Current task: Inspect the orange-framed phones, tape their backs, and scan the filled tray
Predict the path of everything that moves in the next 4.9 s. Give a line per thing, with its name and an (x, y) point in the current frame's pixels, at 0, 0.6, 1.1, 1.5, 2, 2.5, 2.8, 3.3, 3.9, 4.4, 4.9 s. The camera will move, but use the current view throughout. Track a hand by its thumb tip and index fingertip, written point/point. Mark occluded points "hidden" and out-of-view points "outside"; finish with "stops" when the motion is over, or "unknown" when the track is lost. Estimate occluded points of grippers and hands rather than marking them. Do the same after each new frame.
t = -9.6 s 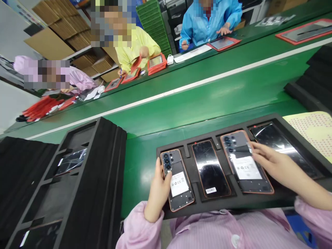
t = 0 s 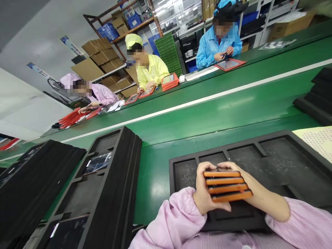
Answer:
orange-framed phone: (225, 182) (220, 186) (220, 186) (218, 167) (231, 173) (235, 195) (239, 201) (241, 205) (242, 204) (241, 206) (237, 196)
orange-framed phone: (223, 174) (217, 189) (220, 191) (218, 172) (238, 180) (239, 205) (242, 212) (245, 216) (245, 215) (246, 216) (240, 206)
orange-framed phone: (228, 190) (226, 188) (227, 190) (227, 167) (235, 169) (235, 193) (238, 200) (240, 203) (240, 202) (241, 202) (235, 193)
orange-framed phone: (231, 197) (227, 184) (226, 184) (226, 166) (227, 162) (230, 181) (234, 187) (236, 190) (236, 189) (234, 190) (230, 183)
left hand: (230, 208)/(210, 163) (210, 147)/(213, 146) (212, 148)/(216, 150) (214, 149)/(219, 151) (241, 215)/(215, 163) (233, 200)/(225, 178) (229, 194)/(225, 182) (230, 197)/(227, 183) (229, 197)/(227, 183) (228, 196)/(226, 183) (234, 202)/(224, 179)
right hand: (225, 179)/(218, 168) (221, 188)/(216, 162) (228, 173)/(217, 164) (233, 207)/(223, 215) (229, 183)/(232, 165) (241, 209)/(231, 183) (245, 217)/(234, 187) (247, 221)/(236, 191) (248, 222)/(236, 191) (244, 223)/(235, 191) (240, 212)/(232, 185)

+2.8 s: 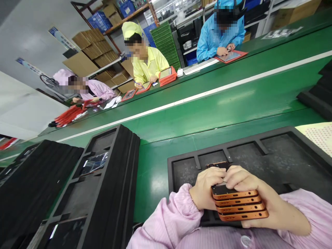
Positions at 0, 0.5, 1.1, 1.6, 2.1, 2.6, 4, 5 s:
orange-framed phone: (241, 208) (243, 212) (243, 211) (244, 212) (238, 201) (242, 204) (220, 186) (219, 186)
orange-framed phone: (243, 216) (246, 220) (246, 219) (246, 220) (241, 209) (245, 213) (215, 188) (214, 187)
orange-framed phone: (239, 201) (240, 205) (241, 204) (241, 205) (235, 195) (239, 197) (225, 185) (224, 185)
orange-framed phone: (235, 192) (237, 195) (237, 194) (236, 195) (232, 186) (235, 188) (230, 184) (229, 183)
left hand: (229, 196)/(226, 183) (230, 200)/(227, 185) (229, 200)/(227, 185) (228, 198)/(226, 185) (234, 204)/(224, 181) (235, 204)/(230, 181) (212, 162)/(209, 151) (214, 164)/(208, 151)
right hand: (248, 225)/(236, 193) (250, 229)/(238, 196) (250, 230)/(238, 197) (246, 231)/(236, 196) (241, 219)/(233, 190) (257, 238)/(241, 195) (215, 159)/(207, 152) (214, 161)/(207, 152)

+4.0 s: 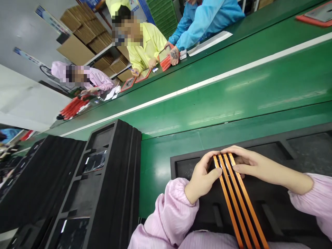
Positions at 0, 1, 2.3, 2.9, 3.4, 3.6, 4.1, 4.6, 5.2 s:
orange-framed phone: (234, 202) (233, 201) (233, 201) (235, 197) (261, 195) hidden hidden hidden hidden
orange-framed phone: (228, 203) (227, 202) (227, 201) (228, 195) (250, 197) (253, 201) (254, 198) (234, 178) (237, 184)
orange-framed phone: (241, 201) (239, 200) (240, 201) (241, 197) (266, 195) hidden hidden hidden hidden
orange-framed phone: (247, 201) (246, 200) (246, 200) (248, 198) (272, 196) hidden hidden hidden hidden
left hand: (224, 170)/(220, 154) (227, 173)/(219, 154) (234, 185)/(221, 153) (262, 246)/(228, 205) (246, 214)/(225, 179) (244, 206)/(244, 178) (249, 212)/(251, 185) (230, 181)/(230, 172) (222, 165)/(227, 166)
right hand: (229, 167)/(216, 154) (227, 168)/(217, 155) (229, 180)/(218, 152) (240, 208)/(228, 155) (239, 180)/(233, 146) (254, 184)/(248, 143) (241, 161)/(235, 165) unknown

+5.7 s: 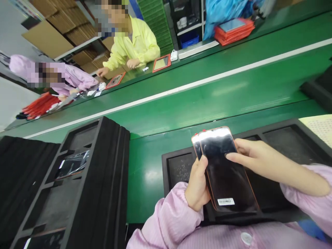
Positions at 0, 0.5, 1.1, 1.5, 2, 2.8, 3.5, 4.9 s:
orange-framed phone: (199, 149) (230, 184) (234, 183) (224, 170) (221, 173) (224, 177) (264, 174) (256, 175)
orange-framed phone: (228, 170) (302, 162) (286, 151) stops
orange-framed phone: hidden hidden (212, 165) (203, 150) (216, 162) (246, 191) (225, 179) (230, 179)
orange-framed phone: hidden hidden (210, 157) hidden hidden hidden hidden (208, 180)
left hand: (211, 155)/(215, 152) (229, 176)/(224, 165) (235, 188)/(231, 167) (228, 178)/(222, 164) (207, 154)/(215, 156) (209, 155)/(216, 157) (221, 168)/(216, 158) (216, 157)/(218, 163)
right hand: (226, 149)/(234, 155) (304, 143)/(301, 140) (224, 146)/(220, 149) unknown

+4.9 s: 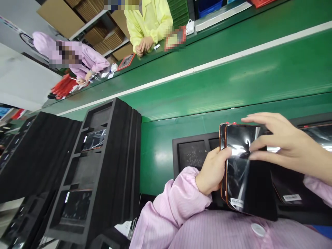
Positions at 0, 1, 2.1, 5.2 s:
orange-framed phone: (322, 145) (322, 145) (322, 145) outside
orange-framed phone: (250, 172) (242, 169) hidden (236, 172)
orange-framed phone: (223, 169) (199, 140) (236, 160) (195, 175)
left hand: (236, 146)/(237, 153) (193, 133)/(191, 133) (228, 143)/(230, 147) (186, 166)/(181, 149)
right hand: (248, 151)/(250, 152) (244, 137)/(237, 130) (251, 157)/(236, 159) outside

